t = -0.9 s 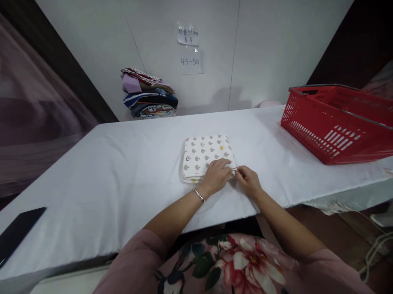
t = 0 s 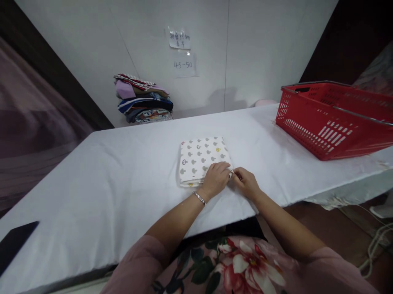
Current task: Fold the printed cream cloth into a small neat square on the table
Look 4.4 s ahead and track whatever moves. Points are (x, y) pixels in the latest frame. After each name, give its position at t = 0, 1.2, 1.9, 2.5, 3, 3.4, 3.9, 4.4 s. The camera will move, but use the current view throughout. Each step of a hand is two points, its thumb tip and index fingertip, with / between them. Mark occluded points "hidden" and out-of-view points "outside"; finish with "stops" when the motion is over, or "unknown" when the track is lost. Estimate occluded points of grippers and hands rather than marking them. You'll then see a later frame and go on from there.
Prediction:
left hand: (228, 174)/(230, 174) (229, 174)/(229, 176) (230, 174)/(228, 176) (226, 175)/(229, 172) (205, 178)/(210, 176) (198, 179)/(204, 177) (221, 175)/(221, 175) (220, 174)/(224, 174)

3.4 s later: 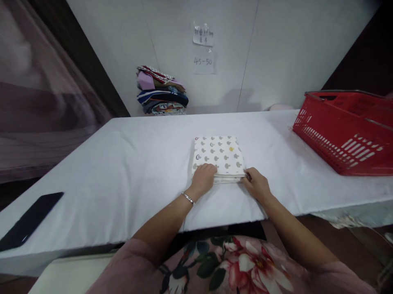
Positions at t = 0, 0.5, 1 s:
left hand: (209, 175)/(215, 173) (232, 173)/(232, 174) (231, 173)/(236, 173)

